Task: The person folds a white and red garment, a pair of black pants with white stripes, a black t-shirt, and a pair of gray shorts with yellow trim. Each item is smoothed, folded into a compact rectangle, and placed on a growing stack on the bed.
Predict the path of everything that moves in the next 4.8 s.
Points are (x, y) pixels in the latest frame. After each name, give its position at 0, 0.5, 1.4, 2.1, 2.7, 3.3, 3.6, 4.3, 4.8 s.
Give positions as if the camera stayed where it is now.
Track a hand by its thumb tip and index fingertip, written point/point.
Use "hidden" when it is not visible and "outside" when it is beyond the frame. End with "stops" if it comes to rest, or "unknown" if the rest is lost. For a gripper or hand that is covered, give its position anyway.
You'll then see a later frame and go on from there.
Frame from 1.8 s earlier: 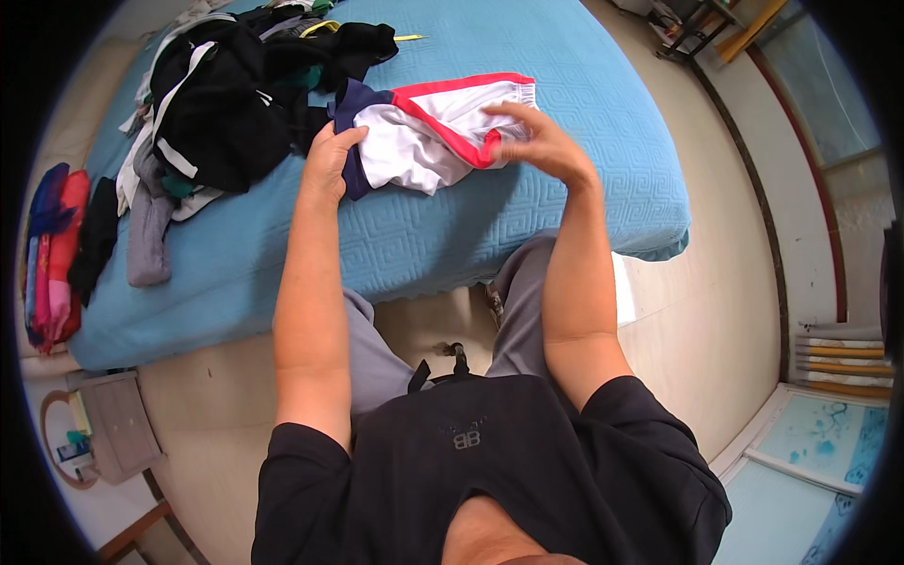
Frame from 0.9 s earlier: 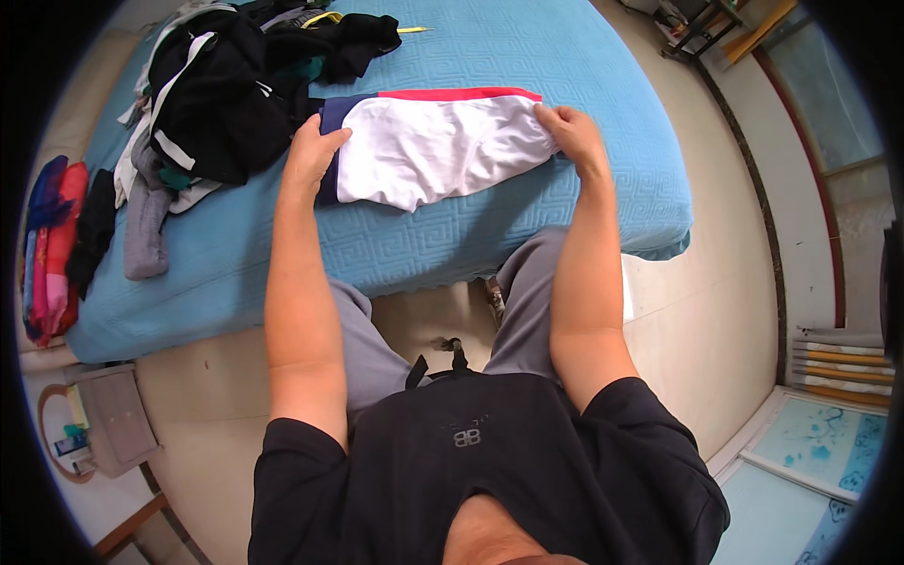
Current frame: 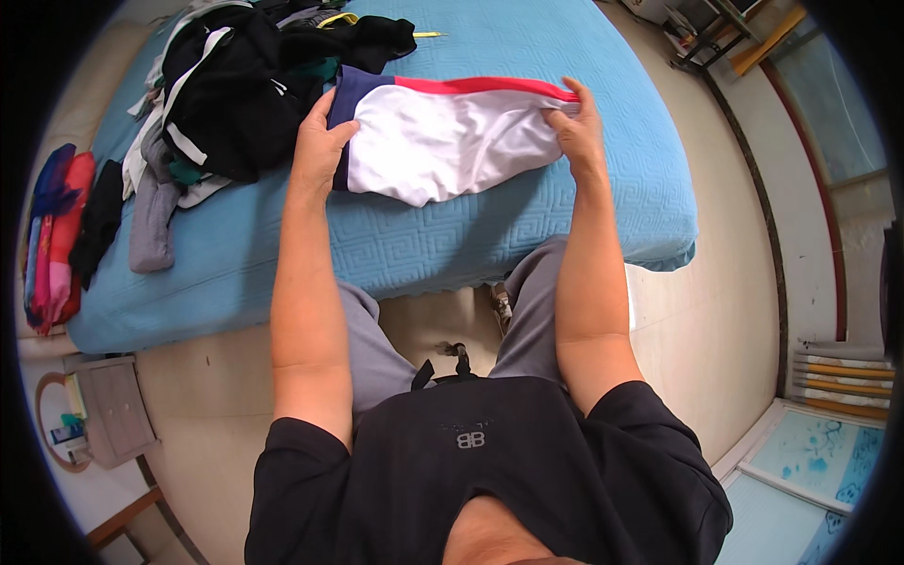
white garment with red and navy trim: (449, 136) (449, 142) (606, 98) (596, 94) stops
black pants with white stripes: (226, 102) (226, 102) (226, 102) (226, 102) (226, 102) (222, 94) (235, 77) (378, 115) (492, 97)
plain black garment: (342, 54) (342, 54) (342, 54) (343, 88) (333, 99) (327, 104) (381, 122) (319, 51) (312, 81)
left hand: (359, 120)/(349, 89) (356, 146)/(368, 108) (453, 123)/(447, 106) (400, 134)/(397, 125) (411, 172)/(421, 147) (405, 158)/(390, 120) (393, 155)/(360, 126) (377, 159)/(382, 128) (363, 143)/(352, 109)
right hand: (539, 112)/(558, 87) (543, 125)/(540, 93) (643, 156)/(659, 152) (525, 481)/(488, 503) (319, 60)/(325, 27) (258, 41)/(268, 25) outside (419, 103)/(414, 74) (565, 91)/(537, 74)

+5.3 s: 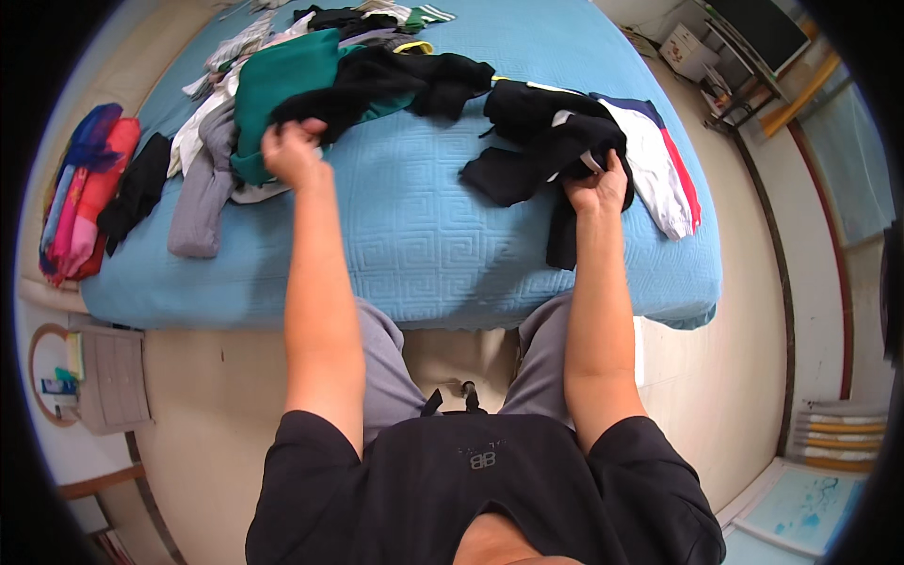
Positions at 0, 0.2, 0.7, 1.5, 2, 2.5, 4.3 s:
black pants with white stripes: (551, 141) (550, 144) (502, 168) (442, 159) (471, 148) (455, 166) (444, 159)
plain black garment: (381, 85) (376, 72) (385, 83) (385, 83) (385, 83) (333, 97) (183, 166)
left hand: (295, 121)/(284, 112) (353, 108)/(292, 93) (409, 134)/(414, 130) (328, 119)/(290, 118) (371, 121)/(338, 112) (384, 214)/(366, 177) (262, 178)/(253, 173)
right hand: (611, 148)/(592, 132) (598, 141)/(591, 127) (508, 199)/(487, 179) (491, 175)/(486, 147) (588, 131)/(583, 101) (459, 90)/(479, 57) (274, 169)/(269, 164)

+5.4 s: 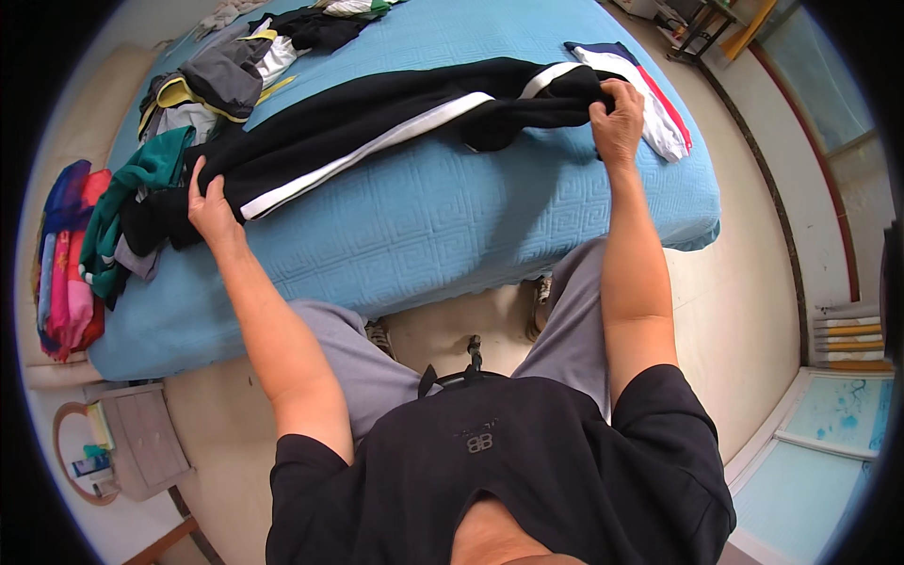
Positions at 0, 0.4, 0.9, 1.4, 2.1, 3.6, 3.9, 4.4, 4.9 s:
black pants with white stripes: (403, 120) (405, 123) (424, 114) (435, 134) (424, 138) (448, 141) (452, 143) (440, 146) (446, 148)
left hand: (223, 174)/(206, 155) (277, 166)/(252, 145) (327, 165)/(335, 150) (351, 193)/(354, 182) (262, 171)/(223, 170) (318, 185)/(298, 165) (322, 189)/(297, 161) (419, 206)/(416, 174) (410, 207)/(414, 203)
right hand: (598, 102)/(600, 87) (589, 107)/(604, 107) (595, 86)/(598, 76) (665, 127)/(655, 111) (586, 176)/(597, 155) (663, 123)/(658, 100) (638, 181)/(639, 138) (618, 138)/(618, 124) (644, 133)/(646, 112)

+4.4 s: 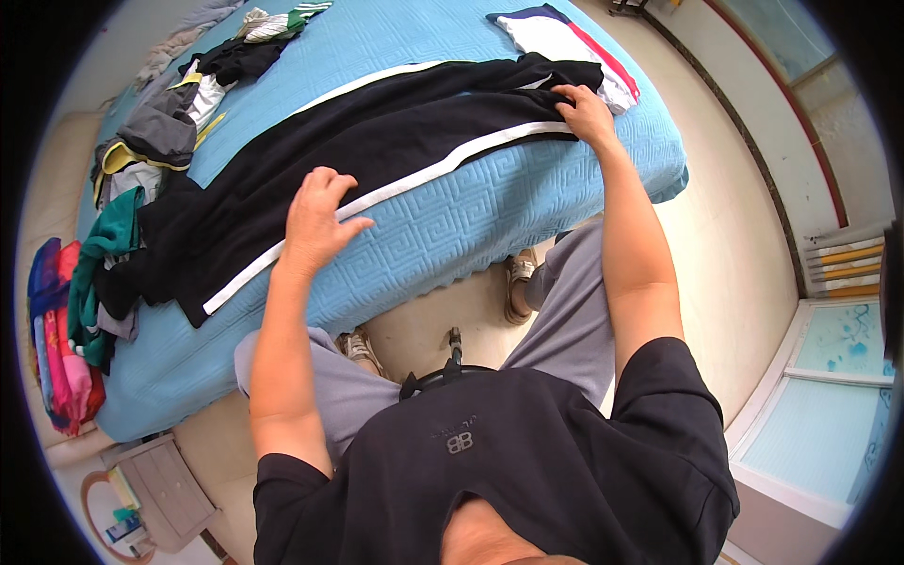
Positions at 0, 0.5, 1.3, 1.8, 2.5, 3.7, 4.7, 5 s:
black pants with white stripes: (374, 148) (369, 153) (392, 150) (409, 149) (354, 166) (314, 163) (277, 153) (274, 160)
plain black garment: (153, 247) (153, 247) (153, 247) (153, 247) (153, 247) (153, 247) (156, 263) (143, 274)
left hand: (357, 216)/(347, 185) (349, 219)/(352, 214) (364, 131)/(365, 121) (360, 117)/(355, 93) (196, 191)/(199, 187) (193, 225)/(160, 233) (227, 242)/(224, 233) (215, 242)/(212, 240)
right hand: (559, 101)/(556, 86) (585, 91)/(584, 69) (631, 83)/(632, 81) (631, 88)/(644, 99) (528, 63)/(529, 48) (465, 55)/(469, 45) (218, 210)/(197, 182) (168, 253)/(165, 233)

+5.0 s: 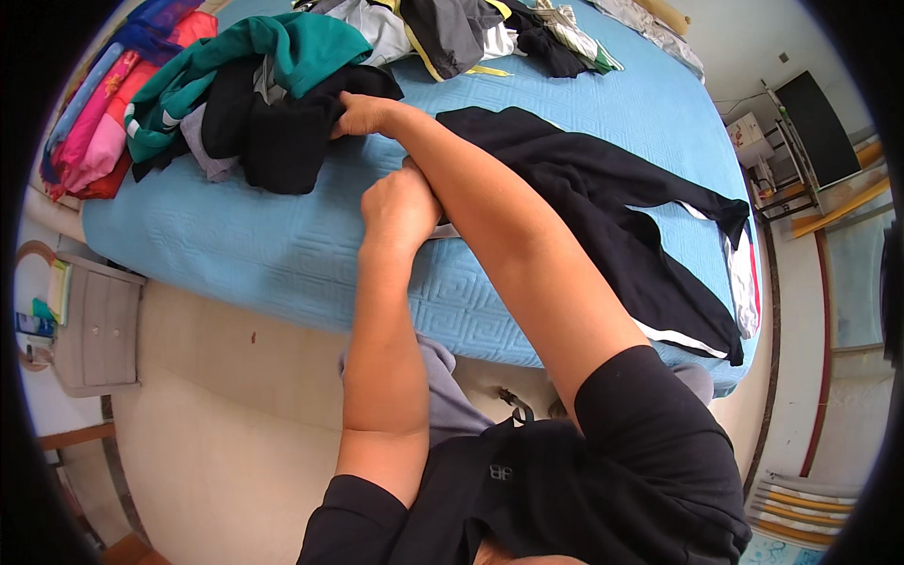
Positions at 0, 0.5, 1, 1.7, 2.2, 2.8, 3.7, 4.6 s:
black pants with white stripes: (572, 191) (537, 206) (509, 188) (574, 227) (590, 225) (620, 247) (603, 243) (584, 231)
left hand: (434, 190)/(422, 181) (424, 194)/(410, 184) (379, 175)/(357, 161) (513, 213)/(508, 200) (562, 291)/(583, 273) (603, 314)/(630, 289) (622, 327)/(641, 317) (631, 308)/(637, 301)
right hand: (331, 134)/(338, 109) (453, 131)/(452, 117) (400, 51)/(409, 33) (629, 257)/(632, 250) (717, 306)/(715, 297) (729, 321)/(744, 315) (684, 235)/(683, 230) (712, 209)/(721, 207)

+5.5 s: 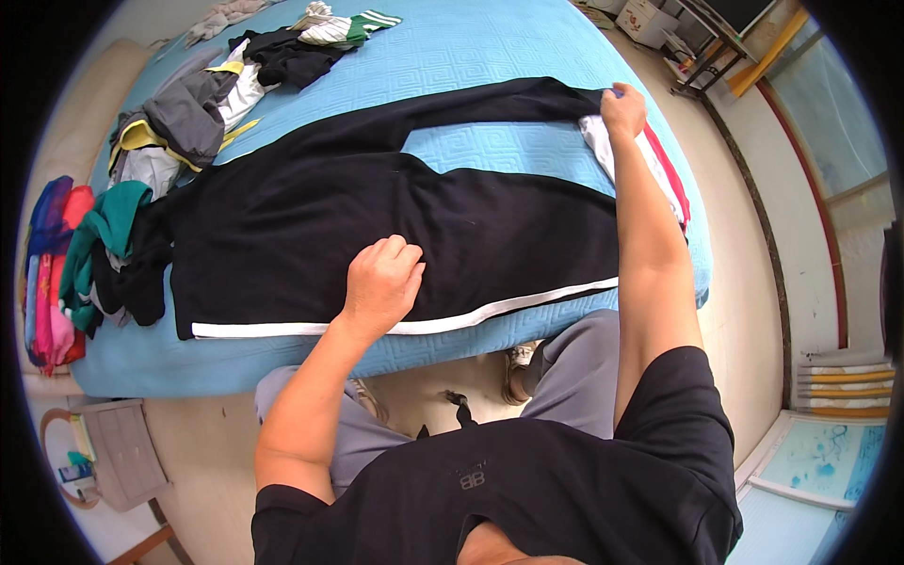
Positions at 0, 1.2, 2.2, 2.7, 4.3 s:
black pants with white stripes: (395, 219) (398, 239) (426, 252) (456, 243) (470, 233)
left hand: (417, 264)/(416, 256) (183, 239)/(184, 226) (249, 293)/(239, 269) (239, 295)/(233, 270) (606, 230)/(619, 216)
right hand: (603, 89)/(613, 84) (625, 169)/(623, 160) (615, 206)/(608, 204) (637, 290)/(636, 280) (648, 262)/(652, 256)

